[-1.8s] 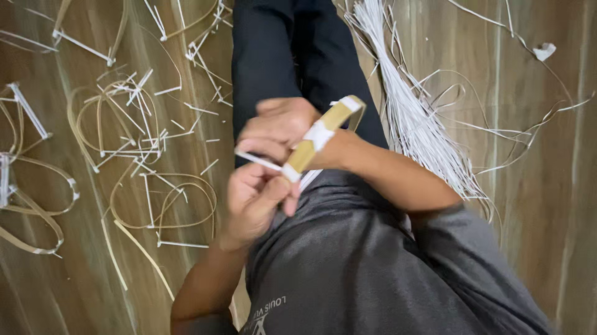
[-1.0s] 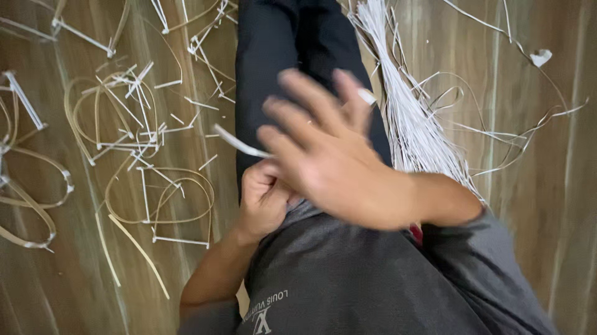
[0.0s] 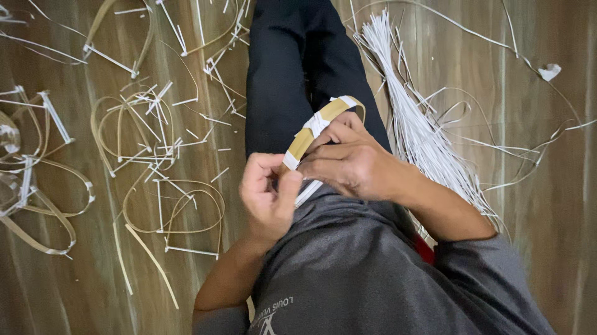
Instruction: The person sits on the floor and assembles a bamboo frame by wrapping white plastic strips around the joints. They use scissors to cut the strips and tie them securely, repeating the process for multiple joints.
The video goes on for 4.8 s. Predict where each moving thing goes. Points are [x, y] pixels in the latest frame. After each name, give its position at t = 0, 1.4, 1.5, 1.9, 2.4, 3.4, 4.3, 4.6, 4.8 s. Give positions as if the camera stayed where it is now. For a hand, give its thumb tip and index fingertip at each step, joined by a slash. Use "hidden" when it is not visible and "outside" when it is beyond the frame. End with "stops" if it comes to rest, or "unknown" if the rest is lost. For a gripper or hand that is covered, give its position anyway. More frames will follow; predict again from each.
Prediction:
bamboo frame with white wrapped bands: [317, 125] [267, 156] [268, 156] [258, 156] [251, 157] [247, 159] [251, 154] stops
short white plastic strip: [293, 163] [294, 158] [294, 158] [291, 195] [292, 175] [291, 187] [283, 163] [286, 163] [285, 156]
left hand: [293, 171]/[285, 161] [289, 156]/[292, 142] [273, 158]/[280, 154] [289, 180]/[292, 181] [285, 169]/[285, 162] [287, 182]/[287, 172] [282, 177]/[284, 176] [286, 177]/[286, 173] [285, 170]/[284, 165]
right hand: [311, 183]/[301, 173] [301, 156]/[288, 143] [300, 156]/[287, 143] [296, 158]/[282, 145] [291, 159]/[278, 148] stops

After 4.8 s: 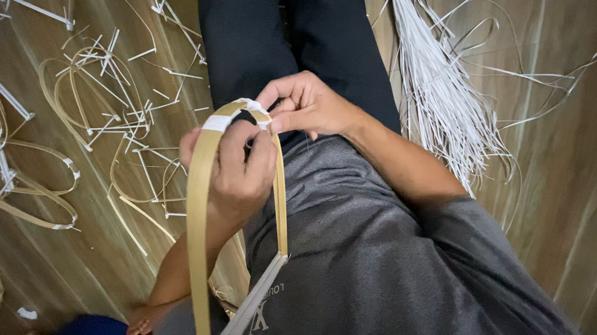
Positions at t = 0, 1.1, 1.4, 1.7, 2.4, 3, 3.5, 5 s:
bamboo frame with white wrapped bands: [224, 123] [223, 114] [223, 113] [225, 116] [272, 146] [176, 135] [187, 132] [109, 37]
short white plastic strip: [263, 127] [268, 114] [267, 110] [243, 113] hidden hidden [196, 107] [128, 52]
left hand: [266, 142]/[263, 138] [271, 117]/[261, 112] [266, 114]/[262, 120] [162, 88]/[164, 93] [248, 123]/[251, 123] [224, 147]/[224, 145] [222, 144]/[223, 131] [142, 148]/[144, 129]
right hand: [271, 124]/[258, 114] [276, 123]/[259, 104] [273, 124]/[256, 102] [273, 125]/[258, 103] [263, 144]/[258, 143] [244, 142]/[245, 160] [246, 137]/[245, 150] [389, 113]/[401, 110]

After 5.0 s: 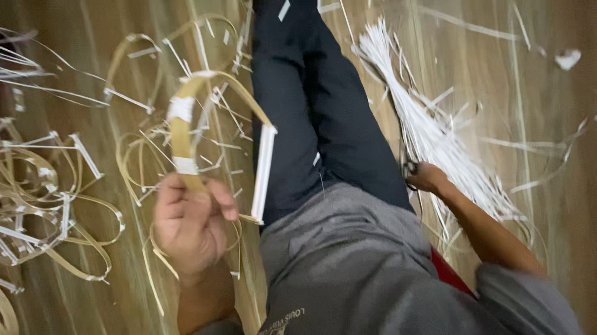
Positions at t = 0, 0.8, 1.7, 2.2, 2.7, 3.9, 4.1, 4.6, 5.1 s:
bamboo frame with white wrapped bands: [191, 116] [260, 127] [273, 123] [224, 126] [206, 185] hidden hidden hidden hidden
short white plastic strip: [201, 126] [274, 135] [285, 137] hidden hidden hidden hidden hidden hidden
black scissors: [407, 160] [326, 155] [294, 151] [375, 133] [424, 109] hidden hidden hidden hidden
bamboo hoop with white crossbar: [140, 167] [140, 167] [140, 167] [140, 167] [140, 167] [140, 167] [140, 167] [131, 166] [128, 150]
bamboo hoop with white crossbar: [157, 158] [157, 158] [157, 158] [157, 158] [157, 158] [157, 158] [157, 158] [165, 165] [131, 153]
left hand: [197, 193]/[200, 179] [251, 175]/[260, 157] [260, 167]/[269, 154] [232, 180]/[233, 169] [213, 193]/[212, 190] [169, 159]/[160, 161] [161, 154]/[133, 148] [166, 161]/[141, 157] [166, 179]/[142, 165]
right hand: [401, 178]/[412, 175] [322, 171]/[327, 153] [314, 163]/[309, 133] [348, 144]/[364, 142] [408, 114]/[414, 128] [415, 162]/[418, 162] [415, 165]/[418, 165] [406, 164]/[409, 163] [377, 146]/[380, 144]

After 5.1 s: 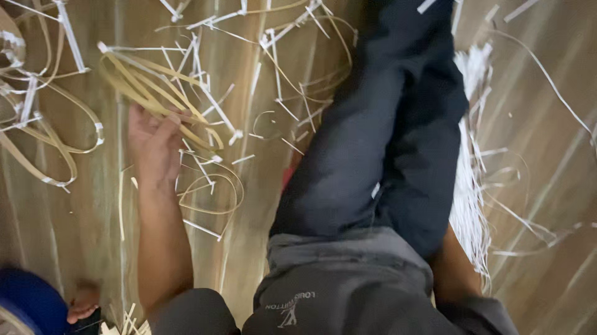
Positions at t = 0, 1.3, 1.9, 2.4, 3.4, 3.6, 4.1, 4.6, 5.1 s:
bamboo hoop with white crossbar: [154, 93] [276, 141] [311, 109] [340, 90] [280, 113] [284, 147] [273, 170] [260, 153] [262, 152]
bamboo hoop with white crossbar: [163, 107] [267, 140] [275, 116] [245, 100] [256, 118] [270, 145] [267, 172] [256, 154] [258, 154]
left hand: [175, 121]/[149, 91] [264, 145]/[258, 120] [269, 130]/[263, 115] [232, 111]/[224, 98] [261, 119]/[267, 110] [258, 141]/[269, 140] [228, 149]/[240, 156] [217, 156]/[230, 166] [232, 144]/[241, 151]
right hand: [393, 159]/[396, 157] [278, 158]/[272, 133] [291, 137]/[287, 129] [304, 104]/[299, 96] [286, 146]/[278, 123] [307, 139]/[315, 104] [276, 125]/[262, 104] [276, 126]/[251, 106] [275, 124]/[247, 102]

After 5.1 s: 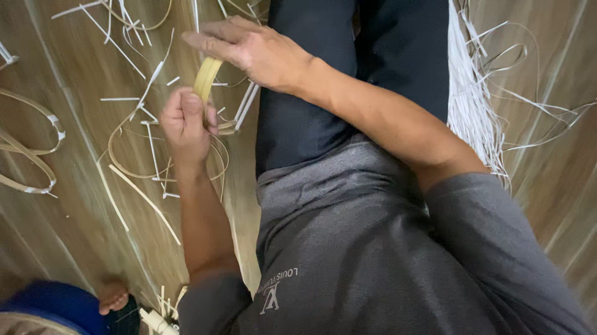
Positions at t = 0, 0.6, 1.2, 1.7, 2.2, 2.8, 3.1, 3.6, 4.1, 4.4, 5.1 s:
bamboo hoop with white crossbar: [213, 76] [217, 79] [215, 87] [217, 75] [232, 74] [230, 101] [229, 101] [235, 103] [233, 104] stops
bamboo hoop with white crossbar: [203, 74] [209, 76] [208, 85] [209, 75] [225, 73] [211, 89] [172, 91] [209, 85] [210, 85] [194, 80] [211, 90]
left hand: [191, 91]/[206, 100] [203, 84]/[209, 93] [199, 95]/[205, 110] [202, 86]/[208, 96] [219, 84]/[226, 92] [209, 87]/[206, 87] [148, 98]/[141, 90] [221, 83]/[215, 69] [215, 96]/[219, 89] [198, 104]/[201, 96] [216, 99]/[220, 88]
right hand: [233, 57]/[189, 34] [231, 63]/[201, 46] [224, 68]/[232, 67] [225, 64]/[233, 55] [243, 67]/[231, 59] [232, 75]/[225, 68] [226, 73]/[221, 66] [226, 76]/[230, 70] [226, 74]/[228, 70] [221, 76]/[225, 70] [226, 78]/[226, 74]

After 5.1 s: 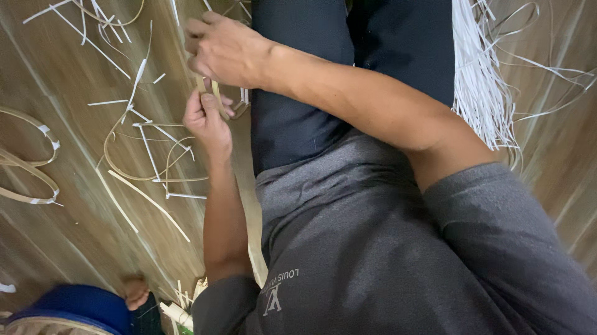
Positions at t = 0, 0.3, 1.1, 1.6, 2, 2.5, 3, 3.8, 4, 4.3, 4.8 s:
bamboo hoop with white crossbar: [221, 96] [219, 89] [218, 82] [214, 83] [209, 84] [218, 82] [214, 81] [94, 117] [104, 77] outside outside
bamboo hoop with white crossbar: [201, 84] [206, 85] [211, 80] [208, 81] [202, 82] [210, 81] [208, 80] [88, 123] [97, 85] outside outside
left hand: [208, 93]/[211, 81] [212, 95]/[218, 86] [208, 91]/[220, 103] [206, 82]/[218, 92] [200, 88]/[210, 96] [208, 88]/[219, 90] [209, 86]/[220, 89] outside outside outside outside
right hand: [215, 70]/[215, 65] [215, 68]/[214, 61] [222, 60]/[228, 56] [215, 67]/[223, 62] [208, 65]/[218, 65] [216, 60]/[224, 59] [213, 57]/[223, 58] outside outside outside outside

